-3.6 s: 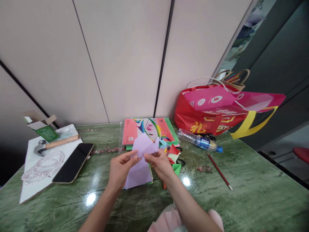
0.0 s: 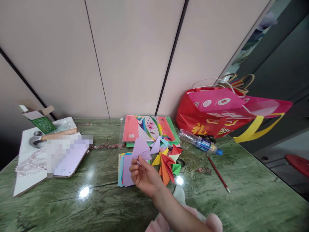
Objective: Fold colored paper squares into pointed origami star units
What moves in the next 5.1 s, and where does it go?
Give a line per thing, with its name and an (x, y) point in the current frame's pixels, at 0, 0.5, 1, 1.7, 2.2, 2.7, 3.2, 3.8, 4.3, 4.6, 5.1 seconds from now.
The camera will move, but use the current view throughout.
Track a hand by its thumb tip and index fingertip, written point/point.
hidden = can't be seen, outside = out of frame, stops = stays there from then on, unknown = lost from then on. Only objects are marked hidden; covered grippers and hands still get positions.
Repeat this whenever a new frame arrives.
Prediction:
folded lilac origami paper: (141, 150) (134, 149) (141, 141) (134, 144) (135, 141) (136, 141) (137, 140) (133, 143) (138, 139) (140, 138) (141, 140)
right hand: (139, 156)/(138, 160) (137, 159)/(137, 160) (146, 151)/(145, 146) (140, 158)/(141, 152) (142, 157)/(142, 155) (139, 159)/(141, 153) (142, 156)/(143, 151) (140, 157)/(140, 155) (141, 157)/(141, 156) (141, 156)/(142, 153) (140, 158)/(136, 153)

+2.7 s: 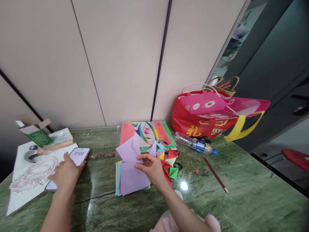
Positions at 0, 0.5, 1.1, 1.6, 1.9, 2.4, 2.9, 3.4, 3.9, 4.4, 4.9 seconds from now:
folded lilac origami paper: (131, 148) (132, 147) (128, 150) (133, 145) (135, 144) (136, 147) (135, 166) (135, 162) (136, 165) (136, 167) (139, 167)
right hand: (135, 166)/(137, 159) (138, 163)/(139, 157) (136, 164)/(136, 162) (136, 163)/(137, 163) (137, 163)/(138, 159) (136, 164)/(132, 160) (138, 162)/(138, 153) (140, 160)/(140, 154) (141, 158)/(140, 157) (141, 160)/(139, 155) (139, 162)/(139, 155)

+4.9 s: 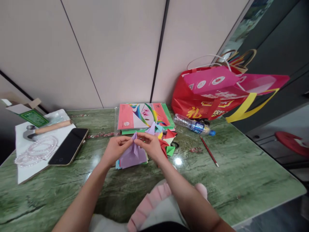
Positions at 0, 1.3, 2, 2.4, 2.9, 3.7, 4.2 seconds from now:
folded lilac origami paper: (135, 146) (138, 153) (135, 152) (135, 157) (134, 155) (133, 154) (136, 151)
left hand: (135, 141)/(137, 142) (141, 150)/(140, 150) (140, 146)/(138, 152) (141, 149)/(135, 155) (139, 149)/(132, 154) (138, 149)/(131, 154) (138, 149)/(136, 153)
right hand: (135, 141)/(135, 135) (139, 139)/(140, 141) (138, 144)/(137, 139) (137, 145)/(137, 140) (138, 153)/(134, 141) (136, 150)/(136, 142) (136, 145)/(136, 142)

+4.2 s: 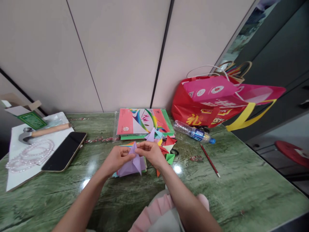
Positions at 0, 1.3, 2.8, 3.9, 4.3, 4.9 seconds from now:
folded lilac origami paper: (135, 159) (138, 155) (110, 149) (130, 148) stops
left hand: (137, 156)/(135, 160) (139, 155)/(132, 160) (108, 133)/(109, 136) (130, 148)/(132, 145) (129, 149)/(132, 145) (133, 149)/(134, 142)
right hand: (135, 152)/(136, 148) (138, 145)/(138, 146) (134, 153)/(134, 154) (134, 150)/(136, 142) (133, 150)/(135, 143) (134, 147)/(134, 147)

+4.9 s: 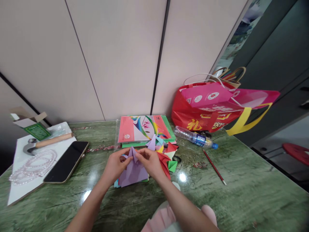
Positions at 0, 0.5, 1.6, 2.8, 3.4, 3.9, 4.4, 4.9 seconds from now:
folded lilac origami paper: (133, 157) (131, 157) (133, 157) (132, 159) (133, 165) (134, 170) (129, 165) (129, 163)
left hand: (134, 157)/(135, 150) (131, 154)/(128, 149) (133, 155)/(133, 153) (133, 154)/(133, 152) (136, 158)/(135, 160) (138, 165)/(130, 170) (134, 160)/(132, 165) (132, 160)/(130, 164)

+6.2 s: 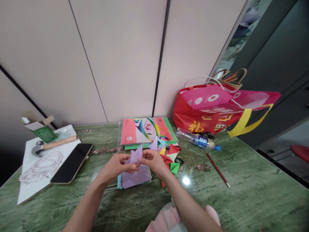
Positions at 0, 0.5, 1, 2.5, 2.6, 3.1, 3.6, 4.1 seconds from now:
left hand: (138, 165)/(139, 164) (140, 160)/(140, 159) (139, 168)/(145, 155) (141, 160)/(140, 157) (139, 159)/(140, 156) (140, 168)/(141, 152) (136, 155)/(137, 149) (135, 157)/(132, 148)
right hand: (137, 161)/(140, 158) (140, 157)/(141, 155) (141, 157)/(139, 151) (141, 154)/(141, 151) (141, 153)/(139, 150) (138, 160)/(137, 151) (136, 163)/(134, 155) (143, 152)/(141, 151)

